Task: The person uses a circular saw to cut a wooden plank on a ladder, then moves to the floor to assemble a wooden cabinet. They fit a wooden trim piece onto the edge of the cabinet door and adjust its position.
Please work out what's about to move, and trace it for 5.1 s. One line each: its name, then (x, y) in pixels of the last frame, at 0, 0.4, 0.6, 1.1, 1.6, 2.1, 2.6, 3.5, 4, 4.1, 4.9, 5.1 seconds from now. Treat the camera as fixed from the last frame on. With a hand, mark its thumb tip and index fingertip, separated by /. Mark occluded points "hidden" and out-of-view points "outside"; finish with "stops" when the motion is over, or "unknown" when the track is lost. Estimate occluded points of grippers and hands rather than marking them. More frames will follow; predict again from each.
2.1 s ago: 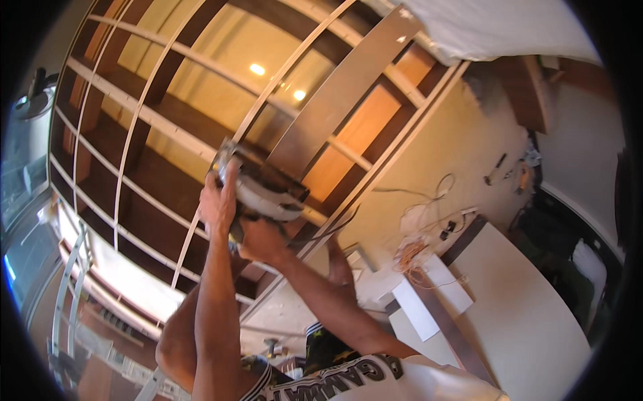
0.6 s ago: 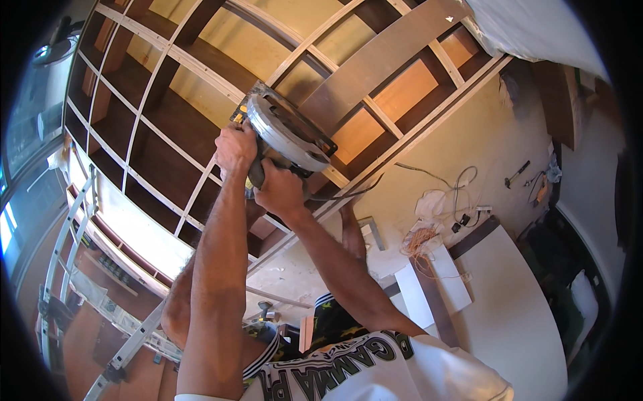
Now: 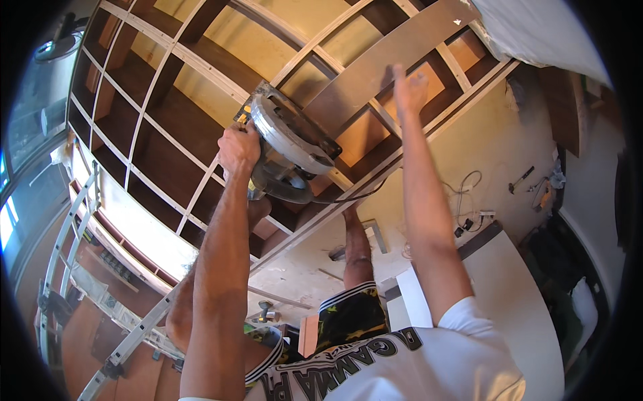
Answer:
circular saw: (287, 143) (284, 145) (283, 146) (280, 150) (277, 154) (275, 150) (263, 152) (263, 152) (263, 152) (263, 152) hidden hidden
plywood plank with one brown face: (384, 62) (383, 58) (385, 60) (388, 64) (438, 111) (430, 189) (427, 171) (235, 380) (221, 372) (218, 370) (262, 358) (293, 359)
left hand: (252, 122)/(245, 130) (248, 124)/(242, 133) (246, 127)/(242, 135) (241, 136)/(240, 144) (239, 134)/(234, 136) (235, 137)/(217, 128) (272, 221)/(254, 213) (213, 349)/(205, 342) (208, 367)/(205, 361) (208, 367)/(206, 361) (322, 325)/(321, 319) (350, 326)/(354, 321)
right hand: (397, 64)/(416, 72) (407, 49)/(400, 52) (409, 49)/(401, 53) (422, 53)/(413, 57) (468, 81)/(460, 89) (472, 133)/(468, 146) (481, 154)/(471, 148) (295, 347)/(300, 330) (224, 344)/(226, 334) (214, 341)/(216, 330) (261, 349)/(247, 342) (288, 349)/(281, 345)

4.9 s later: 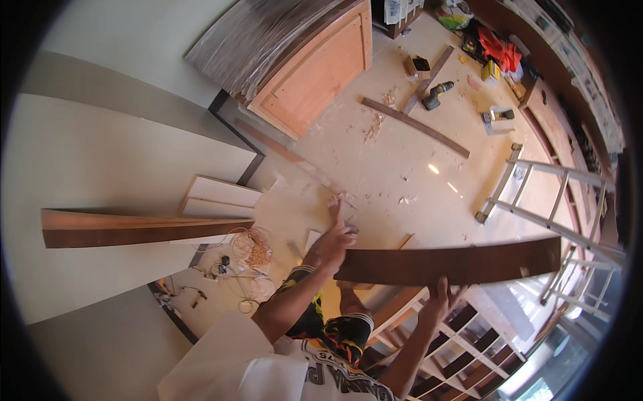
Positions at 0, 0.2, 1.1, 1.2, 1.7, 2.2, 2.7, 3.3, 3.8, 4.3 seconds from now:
plywood plank with one brown face: (452, 266) (408, 168) (327, 72) (332, 73) (334, 64) (333, 62) (336, 49) (345, 36) (336, 19) (335, 19)
left hand: (349, 237)/(351, 232) (302, 201)/(299, 199) (259, 127)/(259, 130) (258, 129)/(259, 133) (253, 138)/(256, 142) (261, 130)/(257, 138) (360, 45)/(351, 27) (342, 44)/(338, 28) (340, 35)/(339, 27) (339, 35)/(339, 26)
right hand: (444, 279)/(463, 272) (410, 174)/(421, 168) (330, 63)/(344, 66) (332, 65)/(346, 69) (369, 13)/(373, 16) (370, 16)/(371, 19) (365, 18)/(370, 21) (386, 27)/(381, 27) (379, 63)/(375, 62) (376, 60)/(372, 60)

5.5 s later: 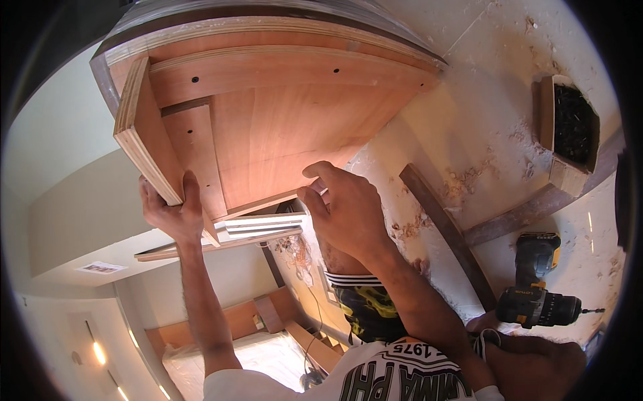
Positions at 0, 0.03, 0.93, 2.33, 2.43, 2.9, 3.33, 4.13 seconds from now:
plywood plank with one brown face: (156, 150) (156, 150) (155, 151) (155, 153) (154, 153) (165, 152) (179, 164) (188, 182)
left hand: (184, 175)/(171, 168) (185, 175)/(171, 168) (184, 173)/(168, 165) (183, 173)/(166, 164) (183, 174)/(165, 164) (190, 175)/(176, 164) (194, 174)/(158, 144) (206, 148)/(163, 129)
right hand: (304, 192)/(310, 175) (305, 191)/(311, 175) (315, 180)/(318, 167) (315, 177)/(320, 164) (315, 177)/(320, 164) (321, 176)/(324, 164) (291, 188)/(297, 152) (163, 105)/(136, 49)

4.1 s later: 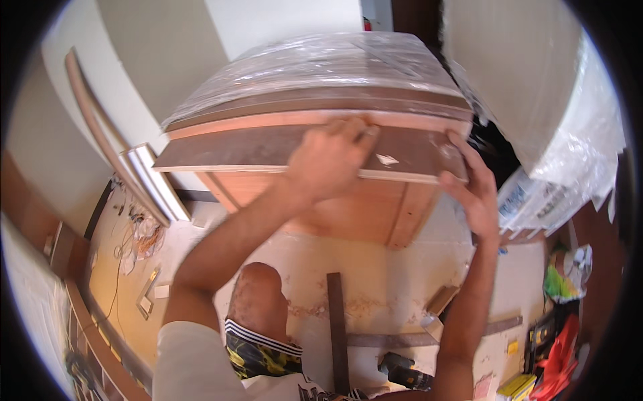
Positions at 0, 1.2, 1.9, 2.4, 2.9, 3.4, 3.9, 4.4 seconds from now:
plywood plank with one brown face: (306, 150) (270, 135) (274, 148) (319, 150) (303, 143) (312, 142) (295, 124) (370, 157)
left hand: (353, 167)/(373, 131) (167, 139)/(168, 147) (177, 149)/(182, 144) (167, 147)/(176, 142) (160, 148)/(166, 146) (160, 145)/(167, 142) (154, 137)/(158, 134) (294, 190)/(287, 142)
right hand: (438, 179)/(452, 139) (480, 149)/(471, 134) (488, 176)/(476, 165) (437, 184)/(457, 153) (423, 179)/(456, 146) (429, 179)/(453, 147) (410, 175)/(442, 135) (396, 177)/(431, 137)

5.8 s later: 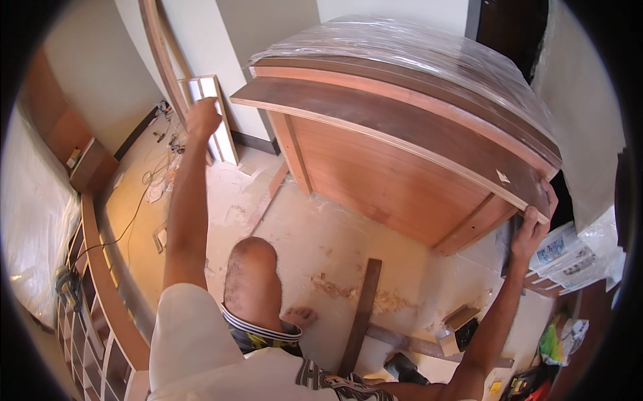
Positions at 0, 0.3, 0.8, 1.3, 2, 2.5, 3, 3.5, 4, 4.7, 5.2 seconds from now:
plywood plank with one brown face: (402, 128) (408, 127) (414, 136) (412, 141) (415, 134) (429, 138) (421, 136) (418, 143) (436, 127) (440, 143) (452, 140)
left hand: (212, 111)/(216, 95) (232, 96)/(232, 92) (222, 102)/(233, 94) (229, 111)/(241, 106) (223, 103)/(233, 98) (325, 111)/(338, 110) (350, 125)/(359, 121) (352, 134)/(363, 130) (306, 74)/(334, 74) (319, 101)/(331, 97) (313, 100)/(331, 98)
right hand: (533, 205)/(539, 183) (535, 205)/(542, 180) (534, 210)/(541, 182) (512, 218)/(537, 188) (515, 205)/(537, 187) (525, 205)/(542, 184) (486, 182)/(505, 170) (522, 194)/(533, 195) (536, 191)/(555, 189) (505, 197)/(549, 184) (503, 190)/(543, 184)

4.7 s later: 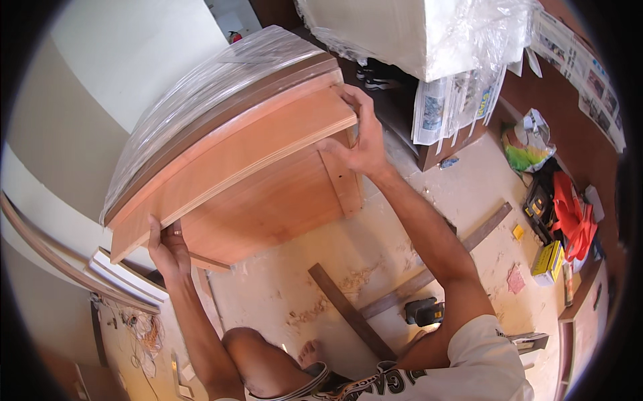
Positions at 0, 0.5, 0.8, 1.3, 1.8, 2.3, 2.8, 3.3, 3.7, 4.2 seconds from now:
plywood plank with one brown face: (231, 165) (239, 152) (234, 154) (219, 169) (213, 169) (209, 175) (298, 123) (270, 134) (237, 146) (220, 167)
left hand: (149, 217)/(155, 204) (144, 222)/(157, 205) (145, 224)/(157, 206) (152, 223)/(163, 209) (154, 217)/(169, 216) (154, 220)/(169, 216) unknown
right hand: (319, 141)/(346, 88) (308, 140)/(340, 94) (310, 139)/(336, 96) (323, 135)/(344, 94) (328, 134)/(349, 91) (328, 134)/(348, 92) (299, 135)/(318, 88) (278, 132)/(302, 82) (313, 137)/(339, 92) (320, 139)/(341, 92)

